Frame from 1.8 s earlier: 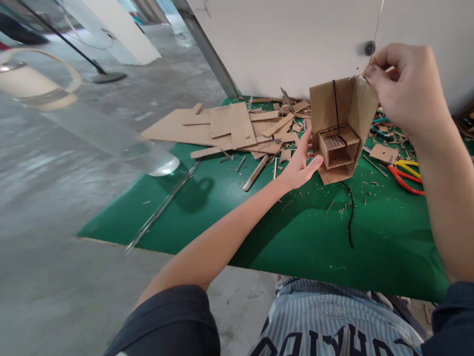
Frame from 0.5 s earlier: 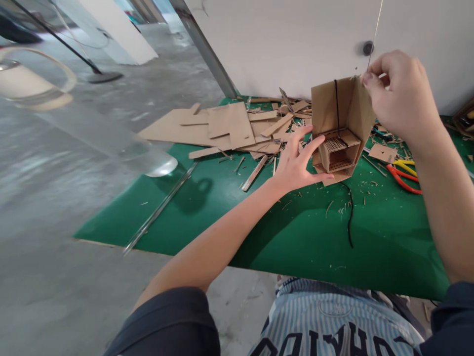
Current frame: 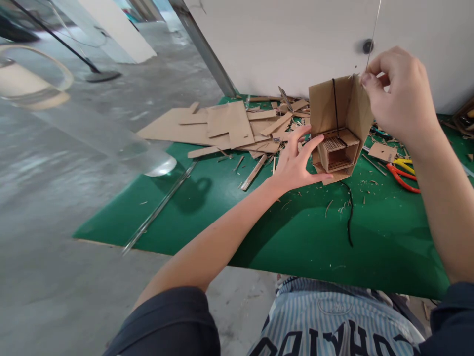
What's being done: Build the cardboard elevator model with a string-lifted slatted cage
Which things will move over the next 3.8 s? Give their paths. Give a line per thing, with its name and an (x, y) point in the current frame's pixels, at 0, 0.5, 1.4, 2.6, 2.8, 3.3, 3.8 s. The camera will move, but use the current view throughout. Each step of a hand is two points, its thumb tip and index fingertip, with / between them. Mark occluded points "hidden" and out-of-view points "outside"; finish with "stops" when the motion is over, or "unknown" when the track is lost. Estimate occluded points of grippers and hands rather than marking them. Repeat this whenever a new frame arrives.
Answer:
thin clear plastic rod: (370, 53) (372, 56) (369, 56) (369, 56) (368, 58) (367, 63) (367, 63)
left hand: (329, 185)/(323, 137) (329, 181)/(323, 137) (329, 182)/(323, 137) (330, 183)/(325, 178) (333, 188)/(334, 183) (340, 168)/(339, 163) (342, 167)/(340, 158)

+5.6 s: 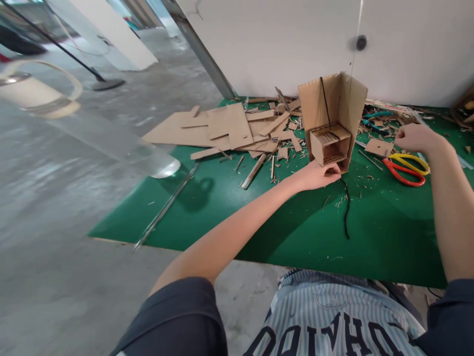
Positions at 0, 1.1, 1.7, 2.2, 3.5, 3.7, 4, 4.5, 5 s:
cardboard elevator model: (331, 123) (334, 127) (334, 127) (325, 131) stops
thin clear plastic rod: hidden (392, 47) (351, 60) (331, 65) (332, 63) (333, 65) (333, 66) (339, 65) (324, 67)
left hand: (338, 176)/(339, 176) (328, 116)/(325, 102) (336, 109)/(330, 109) (321, 165)/(304, 143) (325, 166)/(311, 142) stops
right hand: (398, 141)/(396, 143) (391, 44)/(397, 46) (341, 95)/(344, 99) (325, 94)/(327, 102) (321, 99)/(329, 104) (322, 99)/(330, 103) (326, 99)/(329, 103) (327, 100)/(332, 103) (319, 98)/(323, 103)

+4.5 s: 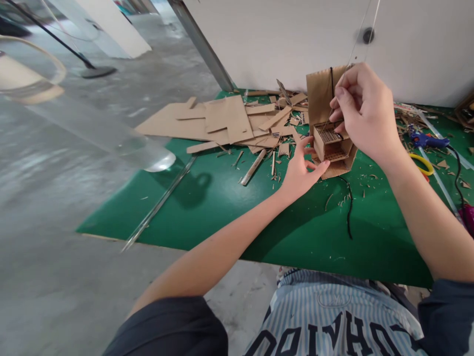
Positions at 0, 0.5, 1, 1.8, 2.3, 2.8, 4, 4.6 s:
cardboard elevator model: (330, 125) (329, 125) (329, 125) (337, 121) (339, 120) (335, 120) (333, 120) (330, 121)
thin clear plastic rod: (368, 47) (368, 47) (368, 47) (368, 47) (368, 47) (368, 47) (363, 55) (359, 58)
thin clear plastic rod: (352, 54) (336, 56) (330, 58) (329, 56) (329, 56) (321, 62) (313, 59) (306, 62)
left hand: (330, 162)/(315, 138) (328, 163)/(314, 138) (329, 162)/(315, 137) (328, 161)/(315, 138) (328, 164)/(314, 140) (314, 170)/(314, 155) (316, 167)/(316, 171) (314, 167)/(315, 168)
right hand: (336, 94)/(341, 97) (328, 91)/(333, 96) (329, 96)/(328, 100) (365, 66)/(357, 58) (425, 31)/(408, 26) unknown

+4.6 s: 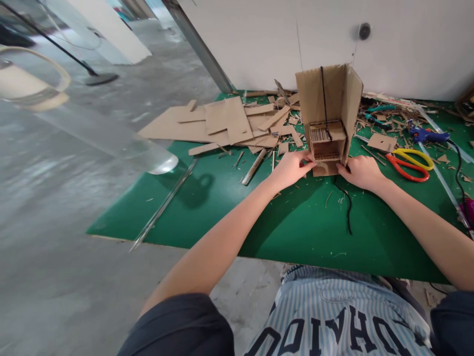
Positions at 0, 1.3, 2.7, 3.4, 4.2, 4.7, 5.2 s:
thin clear plastic rod: (354, 53) (348, 57) (351, 54) (352, 53) (344, 54) (348, 57) (347, 58)
thin clear plastic rod: (301, 59) (295, 61) (295, 57) (306, 54) (291, 57) (296, 60) (297, 60)

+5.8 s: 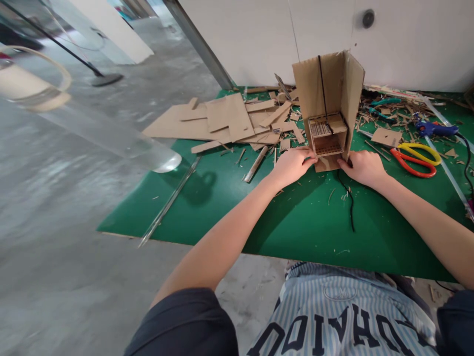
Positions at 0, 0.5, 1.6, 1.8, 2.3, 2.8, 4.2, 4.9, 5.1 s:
cardboard elevator model: (328, 110) (327, 110) (328, 110) (328, 110) (333, 108) (333, 102) stops
thin clear plastic rod: (350, 47) (350, 48) (352, 48) (353, 43) (360, 44) (354, 40) (358, 45) (358, 44) (353, 42)
thin clear plastic rod: (298, 51) (295, 52) (297, 52) (302, 48) (312, 44) (314, 41) (312, 45) (311, 45) (305, 44)
right hand: (340, 160)/(351, 165) (340, 161)/(350, 166) (341, 161)/(350, 165) (341, 160)/(350, 165) (339, 164)/(353, 169) (327, 167)/(325, 167) stops

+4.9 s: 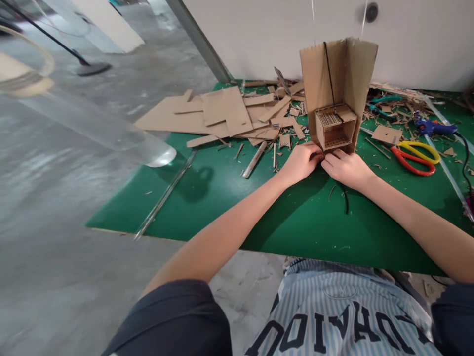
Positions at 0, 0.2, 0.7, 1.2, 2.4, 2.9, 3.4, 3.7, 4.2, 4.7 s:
cardboard elevator model: (337, 98) (334, 98) (335, 98) (348, 99) (357, 99) stops
thin clear plastic rod: (361, 39) (357, 36) (357, 36) (371, 39) (385, 41) (383, 44) stops
thin clear plastic rod: (314, 38) (308, 36) (308, 36) (338, 38) (361, 39) (359, 45) (357, 48) (362, 46) (366, 46) (361, 45)

